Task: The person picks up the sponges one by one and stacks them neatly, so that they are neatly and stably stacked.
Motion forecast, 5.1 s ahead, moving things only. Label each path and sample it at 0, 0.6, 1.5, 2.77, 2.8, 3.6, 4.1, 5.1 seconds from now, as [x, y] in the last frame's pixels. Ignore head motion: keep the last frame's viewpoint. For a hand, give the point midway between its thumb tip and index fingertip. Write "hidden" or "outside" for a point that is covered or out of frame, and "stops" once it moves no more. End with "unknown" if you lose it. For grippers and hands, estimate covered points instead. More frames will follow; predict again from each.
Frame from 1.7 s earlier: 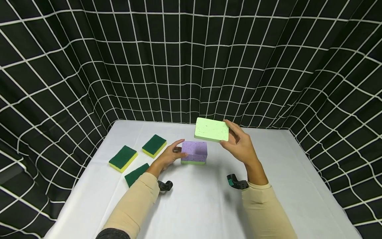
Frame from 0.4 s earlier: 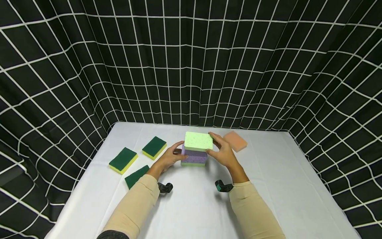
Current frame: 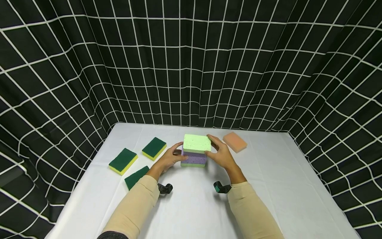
right hand: [210, 143] [208, 146] [208, 147] [208, 147] [208, 147] [226, 135] [250, 123] [252, 137]

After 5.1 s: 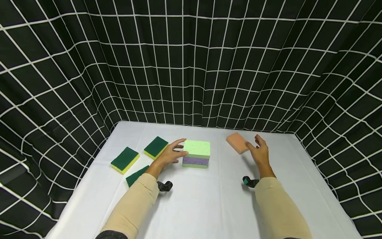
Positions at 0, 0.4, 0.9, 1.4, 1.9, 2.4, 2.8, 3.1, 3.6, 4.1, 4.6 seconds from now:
orange sponge: [238, 143] [238, 143] [238, 143] [240, 143] [247, 144] [248, 137] [246, 133] [243, 131] [231, 130] [210, 132] [199, 139]
right hand: [256, 138] [251, 143] [250, 146] [252, 147] [261, 147] [263, 141] [263, 137] [261, 135] [249, 133] [228, 133] [216, 138]

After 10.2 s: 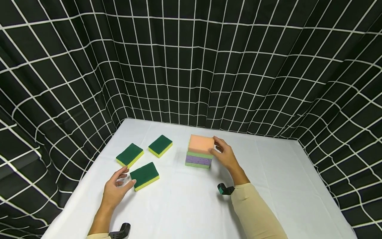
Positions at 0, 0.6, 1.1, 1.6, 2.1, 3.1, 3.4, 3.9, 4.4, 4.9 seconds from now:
green and yellow scouring sponge: [144, 176] [144, 176] [145, 175] [145, 171] [151, 146] [190, 130] [197, 134] [200, 137] [203, 139] [204, 140]
left hand: [134, 174] [138, 177] [138, 178] [139, 174] [144, 149] [182, 129] [189, 132] [194, 134] [197, 135] [198, 136]

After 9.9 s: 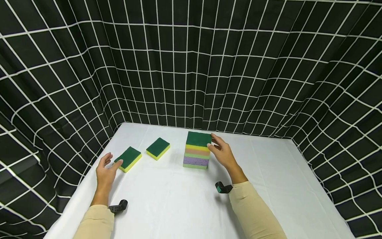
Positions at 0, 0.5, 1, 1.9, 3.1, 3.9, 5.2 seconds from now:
green and yellow scouring sponge: [128, 159] [128, 159] [127, 159] [124, 151] [148, 124] [175, 120] [199, 131]
left hand: [119, 156] [122, 161] [123, 164] [117, 156] [138, 129] [164, 122] [191, 129]

